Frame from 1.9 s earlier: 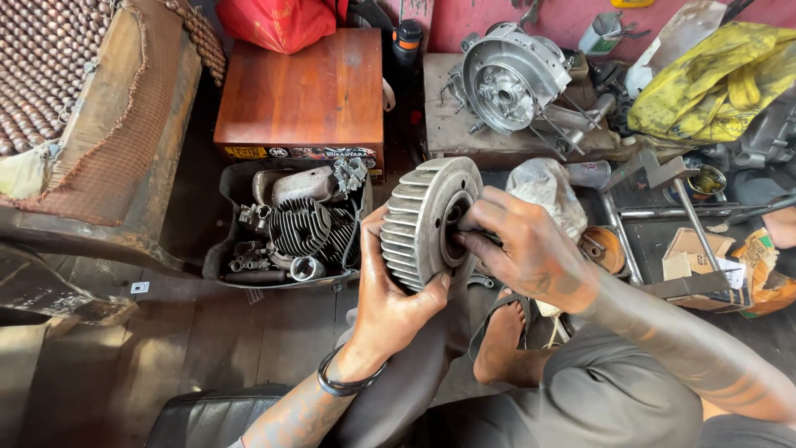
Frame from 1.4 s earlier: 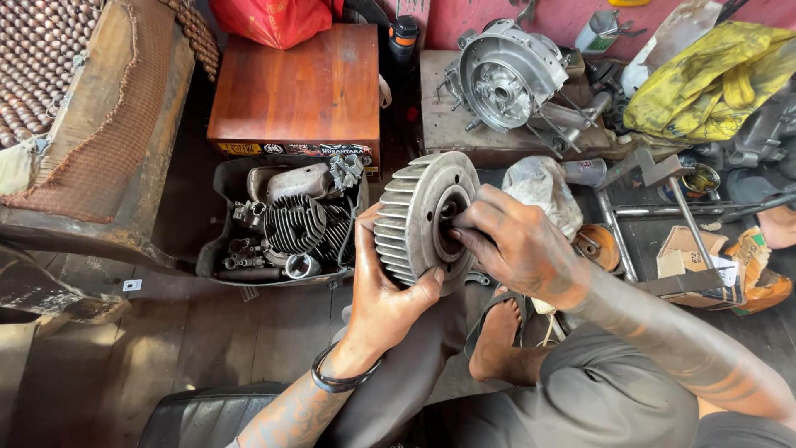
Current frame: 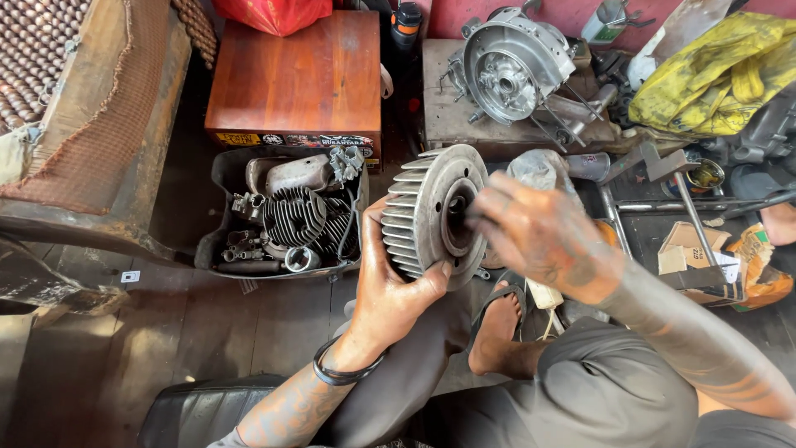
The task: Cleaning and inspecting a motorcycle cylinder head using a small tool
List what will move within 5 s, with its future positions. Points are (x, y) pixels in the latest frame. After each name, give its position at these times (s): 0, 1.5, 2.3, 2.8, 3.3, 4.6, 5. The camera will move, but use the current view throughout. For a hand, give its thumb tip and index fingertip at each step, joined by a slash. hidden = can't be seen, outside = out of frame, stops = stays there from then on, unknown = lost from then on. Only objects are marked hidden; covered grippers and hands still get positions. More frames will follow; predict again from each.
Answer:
right hand: (476, 217)/(475, 220) (472, 224)/(477, 227) (463, 230)/(471, 224) (466, 223)/(472, 220) (477, 216)/(482, 213) (472, 225)/(477, 221) (472, 221)/(473, 222)

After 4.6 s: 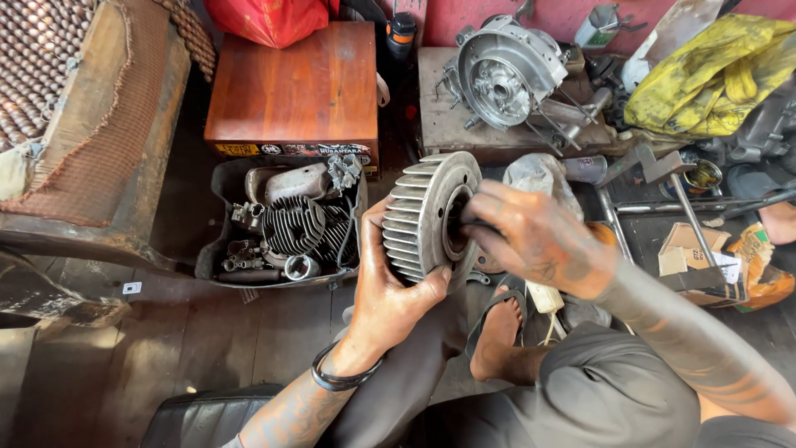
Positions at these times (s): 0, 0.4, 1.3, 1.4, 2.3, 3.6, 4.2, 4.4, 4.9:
small folded piece of dark sandpaper: (478, 225) (475, 224) (465, 226) (461, 223) (467, 216) (459, 222) (463, 222) (458, 226) (456, 225)
left hand: (446, 270)/(405, 221) (446, 272)/(405, 223) (441, 270)/(397, 219) (438, 270)/(396, 222) (433, 264)/(395, 213) (431, 261)/(395, 212) (443, 272)/(400, 224) (437, 267)/(398, 219) (432, 268)/(392, 220)
right hand: (466, 230)/(471, 226) (465, 226)/(467, 227) (454, 227)/(455, 223) (459, 221)/(460, 218) (468, 215)/(466, 208) (461, 216)/(460, 215) (467, 219)/(463, 218) (461, 225)/(457, 221) (457, 223)/(453, 222)

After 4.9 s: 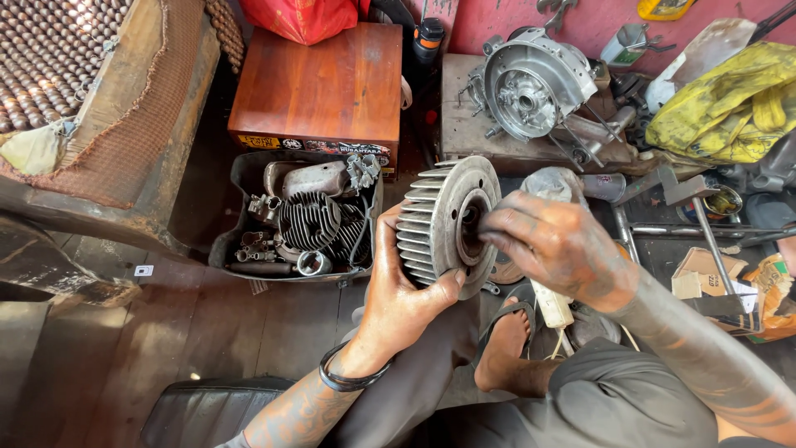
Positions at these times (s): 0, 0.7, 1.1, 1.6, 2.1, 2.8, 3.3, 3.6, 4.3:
small folded piece of dark sandpaper: (484, 233) (484, 234) (494, 222) (510, 221) (511, 223) (498, 230) (488, 232) (497, 224) (497, 224)
left hand: (459, 274)/(422, 223) (458, 272)/(420, 219) (453, 267)/(417, 211) (477, 280)/(434, 227) stops
right hand: (485, 231)/(480, 230) (490, 234)/(487, 228) (494, 221)/(490, 216) (506, 221)/(501, 213) (504, 223)/(504, 220) (502, 226)/(508, 240) (496, 237)/(508, 246) (506, 227)/(515, 238) (503, 226)/(513, 236)

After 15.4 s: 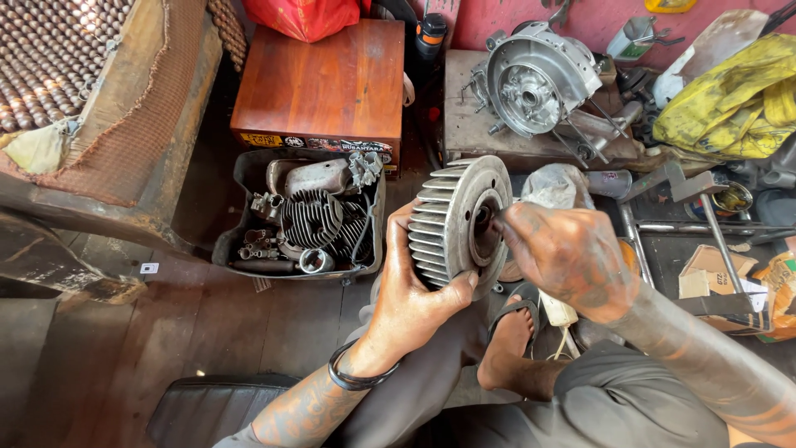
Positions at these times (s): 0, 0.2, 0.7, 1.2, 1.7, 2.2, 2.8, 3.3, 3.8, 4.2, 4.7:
round finned metal cylinder head: (460, 225) (460, 227) (461, 226) (441, 218) (288, 276) (350, 354) (487, 190) (527, 185) (526, 204) (504, 194) (504, 192)
small folded piece of dark sandpaper: (496, 220) (491, 223) (492, 219) (605, 166) (612, 255) (711, 312) (594, 191) (615, 160) (608, 158) (609, 186) (537, 202)
left hand: (475, 282)/(432, 228) (475, 281)/(432, 226) (474, 281)/(431, 227) (430, 250)/(400, 212) (229, 316)/(249, 312) (214, 381)/(235, 388) (405, 186)/(452, 166) (462, 163)/(506, 164) (477, 185)/(515, 191) (448, 202)/(479, 157) (479, 203)/(489, 165)
right hand: (503, 221)/(519, 237) (496, 230)/(508, 241) (499, 221)/(513, 235) (598, 161)/(598, 152) (604, 265)/(597, 231) (685, 323)/(683, 287) (583, 194)/(586, 180) (603, 164)/(599, 158) (597, 161)/(595, 156) (604, 174)/(602, 174) (529, 195)/(529, 192)

